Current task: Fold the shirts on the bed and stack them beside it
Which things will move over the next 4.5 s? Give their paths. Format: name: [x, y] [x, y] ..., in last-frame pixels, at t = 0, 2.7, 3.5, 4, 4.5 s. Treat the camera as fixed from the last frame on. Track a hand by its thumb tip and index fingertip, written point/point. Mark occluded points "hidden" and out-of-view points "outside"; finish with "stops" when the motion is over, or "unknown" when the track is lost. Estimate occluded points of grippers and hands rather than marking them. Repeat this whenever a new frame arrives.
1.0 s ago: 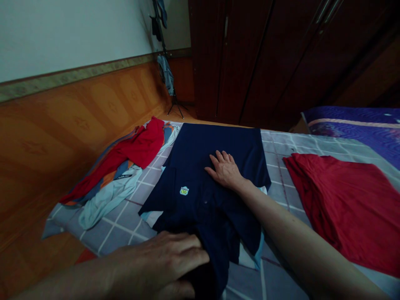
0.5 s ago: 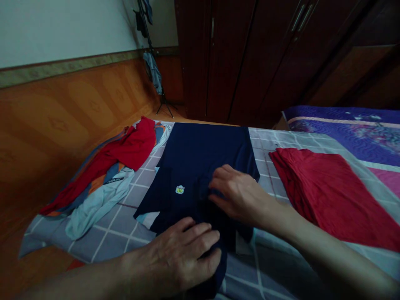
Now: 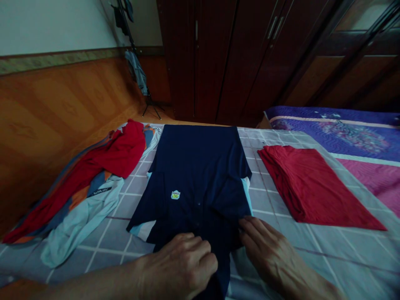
navy blue polo shirt: [197, 187] [199, 203] [201, 167] stops
left hand: [207, 274]/[206, 273] [144, 227]/[144, 241] [167, 147]/[164, 141] [161, 166]/[154, 161] unknown

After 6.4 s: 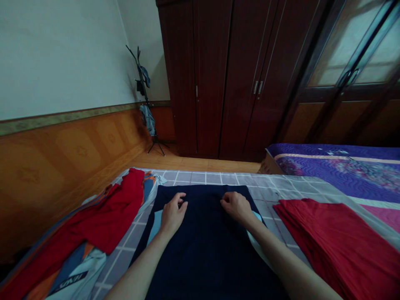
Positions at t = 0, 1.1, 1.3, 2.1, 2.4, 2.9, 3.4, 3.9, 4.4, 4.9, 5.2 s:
left hand: [185, 201]/[186, 195] [200, 223]/[199, 203] [200, 222]/[197, 201] [186, 218]/[180, 197] [177, 220]/[171, 201] [180, 243]/[178, 216] unknown
right hand: [224, 198]/[224, 202] [210, 219]/[209, 197] [210, 217]/[211, 196] unknown

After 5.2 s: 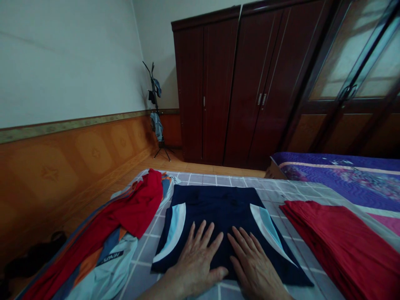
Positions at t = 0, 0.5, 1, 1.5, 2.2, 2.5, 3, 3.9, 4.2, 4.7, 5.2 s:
navy blue polo shirt: [219, 231] [219, 231] [219, 231] [219, 231] [219, 231] [219, 231] [219, 231] [219, 231] [220, 231] [218, 229] [202, 222]
left hand: [225, 273]/[224, 234] [225, 272]/[224, 233] [220, 267]/[224, 233] [218, 263]/[225, 236] [218, 264]/[221, 234] [218, 263]/[222, 233] [217, 263]/[221, 232] outside/[260, 275] outside/[244, 262] [182, 237]/[184, 218] [172, 217]/[172, 207]
right hand: [233, 259]/[226, 236] [233, 259]/[225, 236] [231, 260]/[226, 234] [234, 261]/[227, 237] [229, 273]/[228, 237] [240, 276]/[238, 235] [246, 244]/[246, 220] [292, 263]/[293, 258] [276, 249]/[292, 263] [275, 238]/[275, 238] [226, 200]/[227, 193]

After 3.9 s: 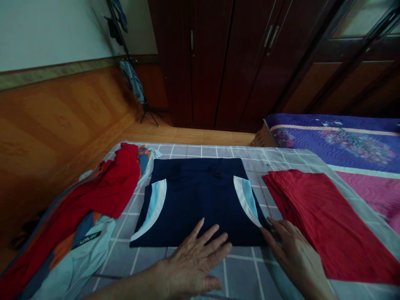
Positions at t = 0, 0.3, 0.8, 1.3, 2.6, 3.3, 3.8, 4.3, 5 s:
navy blue polo shirt: [200, 203] [200, 203] [197, 201] [180, 200] [170, 200] [213, 219] [213, 210] [212, 213] [212, 217]
left hand: [222, 291]/[232, 247] [210, 276]/[218, 236] [162, 213]/[164, 195] [146, 201]/[148, 188] [146, 215]/[145, 193] [174, 212]/[178, 205] [164, 201]/[162, 206] [161, 203]/[161, 204] [161, 204]/[163, 204]
right hand: [264, 231]/[265, 223] [252, 217]/[263, 227] [252, 213]/[252, 206] [205, 181]/[209, 170] [192, 236]/[183, 237] [262, 243]/[251, 237] [238, 258]/[224, 248] [236, 256]/[227, 257] [239, 273]/[240, 280]

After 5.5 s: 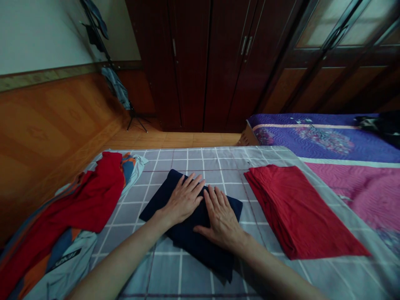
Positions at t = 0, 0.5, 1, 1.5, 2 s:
left hand: [201, 198]/[206, 183] [191, 198]/[187, 178] [191, 229]/[193, 200] [170, 233]/[171, 208] [198, 207]/[202, 188]
right hand: [196, 227]/[204, 193] [209, 232]/[219, 199] [209, 284]/[204, 233] [220, 299]/[218, 251] [203, 219]/[207, 194]

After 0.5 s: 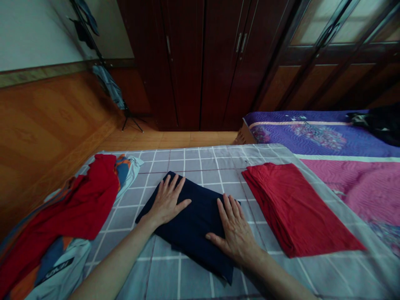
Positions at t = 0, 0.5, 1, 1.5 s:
left hand: [189, 200]/[184, 179] [189, 231]/[191, 202] [167, 237]/[169, 210] [196, 209]/[199, 189]
right hand: [207, 234]/[217, 200] [209, 287]/[202, 236] outside/[217, 253] [201, 221]/[205, 195]

